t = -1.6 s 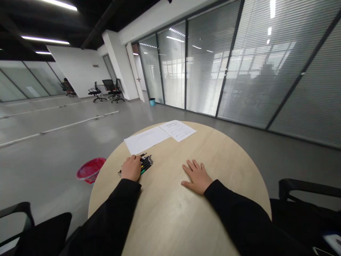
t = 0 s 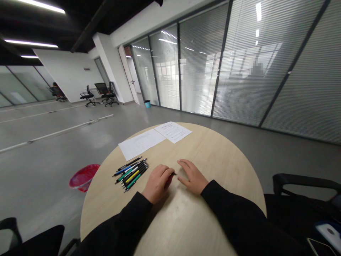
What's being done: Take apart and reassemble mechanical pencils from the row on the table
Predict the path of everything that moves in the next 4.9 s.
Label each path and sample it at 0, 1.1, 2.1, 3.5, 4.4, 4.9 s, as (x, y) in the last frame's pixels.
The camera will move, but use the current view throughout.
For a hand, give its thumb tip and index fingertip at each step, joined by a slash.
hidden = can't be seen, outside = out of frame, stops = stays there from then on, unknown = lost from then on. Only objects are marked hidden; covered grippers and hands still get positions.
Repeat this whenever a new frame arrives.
black mechanical pencil: (172, 174) (177, 168) stops
left hand: (172, 176)/(176, 174) (168, 172)/(168, 172) stops
right hand: (179, 178)/(177, 162) (187, 168)/(185, 167) (190, 167)/(187, 167) (192, 165)/(190, 165) stops

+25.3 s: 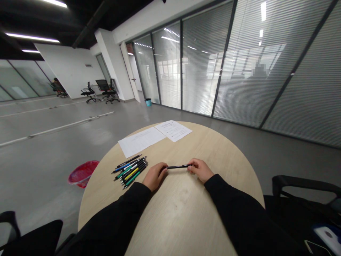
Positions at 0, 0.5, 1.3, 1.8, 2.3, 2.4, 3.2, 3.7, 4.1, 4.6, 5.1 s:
right hand: (188, 168)/(188, 167) (188, 167)/(189, 166) (190, 164)/(191, 164) (189, 164)/(190, 164) (189, 165)/(189, 165) (189, 166)/(189, 165) (188, 167)/(188, 165) (189, 166)/(189, 165) (191, 164)/(191, 163) (190, 164)/(190, 163) (193, 162)/(192, 161)

